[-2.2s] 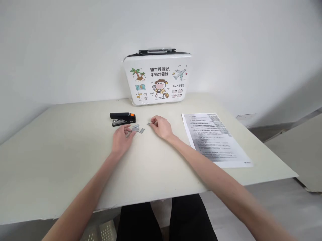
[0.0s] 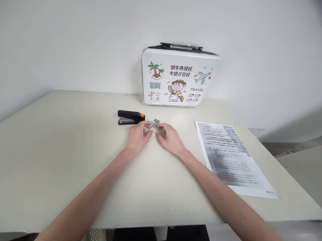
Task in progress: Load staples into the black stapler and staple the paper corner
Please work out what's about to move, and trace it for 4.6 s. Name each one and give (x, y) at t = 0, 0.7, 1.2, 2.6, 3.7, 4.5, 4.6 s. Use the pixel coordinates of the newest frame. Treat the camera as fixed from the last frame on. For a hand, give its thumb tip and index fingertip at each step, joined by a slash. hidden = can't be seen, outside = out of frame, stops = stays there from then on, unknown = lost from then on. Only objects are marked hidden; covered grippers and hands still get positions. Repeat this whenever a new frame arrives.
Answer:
printed paper sheets: (230, 157) (230, 157) (230, 157) (131, 174) (131, 178) stops
left hand: (151, 131)/(151, 126) (155, 134)/(158, 133) (156, 137)/(158, 138) (130, 153)/(126, 135) (120, 151)/(120, 137) stops
right hand: (158, 135)/(156, 128) (161, 132)/(157, 129) (205, 149)/(202, 142) (201, 171)/(195, 162) (202, 172)/(195, 164) (203, 173)/(196, 167) (203, 173)/(196, 167)

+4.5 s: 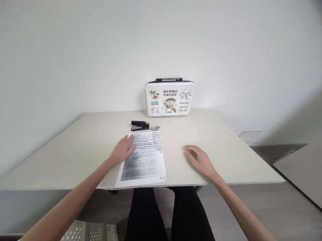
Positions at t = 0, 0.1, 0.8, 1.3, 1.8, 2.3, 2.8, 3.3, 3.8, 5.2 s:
black stapler with orange button: (140, 125) (140, 125) (140, 125) (140, 125) (141, 124) (140, 120) (191, 150) (193, 153) stops
left hand: (135, 145)/(135, 137) (135, 145)/(135, 137) (135, 144)/(135, 137) (134, 144)/(134, 137) (141, 124)/(140, 117) (141, 120)/(139, 118) (193, 153)/(190, 148) (195, 156)/(191, 148) (191, 154)/(183, 155) (162, 125)/(159, 121)
right hand: (187, 152)/(185, 151) (188, 152)/(185, 151) (199, 156)/(195, 155) (200, 155)/(196, 155) (201, 154)/(196, 154) (201, 154)/(196, 154) (209, 146)/(201, 149) (209, 146)/(202, 147) (203, 149)/(199, 149) (198, 156)/(197, 150)

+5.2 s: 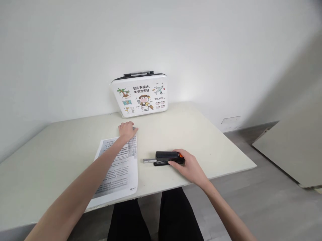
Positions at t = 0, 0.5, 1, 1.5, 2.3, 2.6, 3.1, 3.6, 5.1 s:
black stapler with orange button: (169, 158) (169, 159) (169, 159) (169, 159) (166, 165) (166, 165) (167, 164) (168, 164) (170, 164)
silver staple strip: hidden (142, 124) (141, 138) (141, 150) (142, 166) (143, 167) hidden hidden hidden
left hand: (138, 128)/(135, 125) (140, 119)/(144, 123) (141, 133)/(142, 136) (141, 146)/(141, 146) (146, 161)/(145, 159) (144, 163)/(144, 161) (125, 164)/(123, 159) (81, 166)/(85, 165) (86, 168)/(90, 169)
right hand: (171, 161)/(171, 154) (171, 161)/(172, 154) (170, 162)/(171, 155) (170, 164)/(171, 158) (160, 170)/(159, 158) (147, 169)/(144, 164) (150, 165)/(148, 163) (150, 166)/(149, 165) (177, 156)/(172, 156)

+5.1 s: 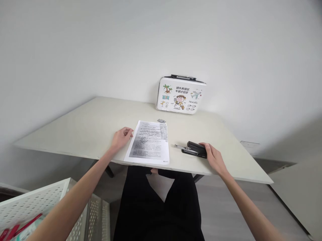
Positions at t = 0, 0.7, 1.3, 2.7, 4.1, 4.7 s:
printed paper sheets: (149, 142) (149, 142) (149, 142) (149, 142) (159, 149) (167, 151)
left hand: (133, 131)/(133, 133) (135, 131)/(135, 133) (137, 127)/(136, 130) (186, 156)/(189, 147) (164, 171)/(172, 158) (173, 177)/(180, 164)
right hand: (207, 143)/(198, 144) (209, 143)/(201, 147) (208, 143)/(200, 146) (199, 150)/(199, 147) (199, 152)/(197, 149) (198, 153)/(197, 149)

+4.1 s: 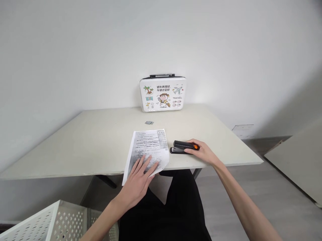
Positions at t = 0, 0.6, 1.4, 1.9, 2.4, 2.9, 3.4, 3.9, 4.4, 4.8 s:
printed paper sheets: (147, 154) (156, 155) stops
left hand: (153, 176)/(159, 162) (162, 181)/(168, 165) (178, 157)/(177, 142) (179, 158)/(178, 142) (180, 158)/(179, 143) (180, 158)/(179, 143) (179, 158)/(178, 143) (179, 159)/(179, 145) (179, 159)/(178, 145) (177, 159)/(176, 142)
right hand: (185, 150)/(185, 146) (184, 150)/(184, 146) (167, 133)/(167, 138) (166, 137)/(166, 139) (166, 139)/(166, 141) (166, 139)/(165, 142) (166, 139)/(166, 142) (166, 140)/(166, 142) (165, 142)/(165, 140) (163, 143)/(164, 139)

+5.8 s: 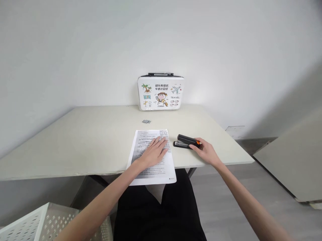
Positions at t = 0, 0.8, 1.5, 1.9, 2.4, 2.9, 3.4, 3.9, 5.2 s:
black stapler with orange button: (188, 142) (191, 138) (195, 136) (197, 135) (195, 136) (173, 143) (171, 143) (172, 143) (163, 145)
printed paper sheets: (151, 155) (165, 153) (191, 132) (201, 131) stops
left hand: (168, 149)/(169, 140) (150, 168)/(152, 149) (192, 150)/(181, 134) (197, 143)/(192, 131) (171, 143)/(168, 132) (155, 146)/(153, 135) (153, 145)/(153, 137) (145, 139)/(146, 133) (149, 139)/(155, 136)
right hand: (190, 144)/(192, 142) (194, 142)/(194, 139) (198, 140)/(199, 136) (200, 138)/(202, 135) (197, 139)/(199, 137) (176, 145)/(178, 143) (181, 141)/(177, 142) (183, 139)/(178, 141) (176, 147)/(165, 148)

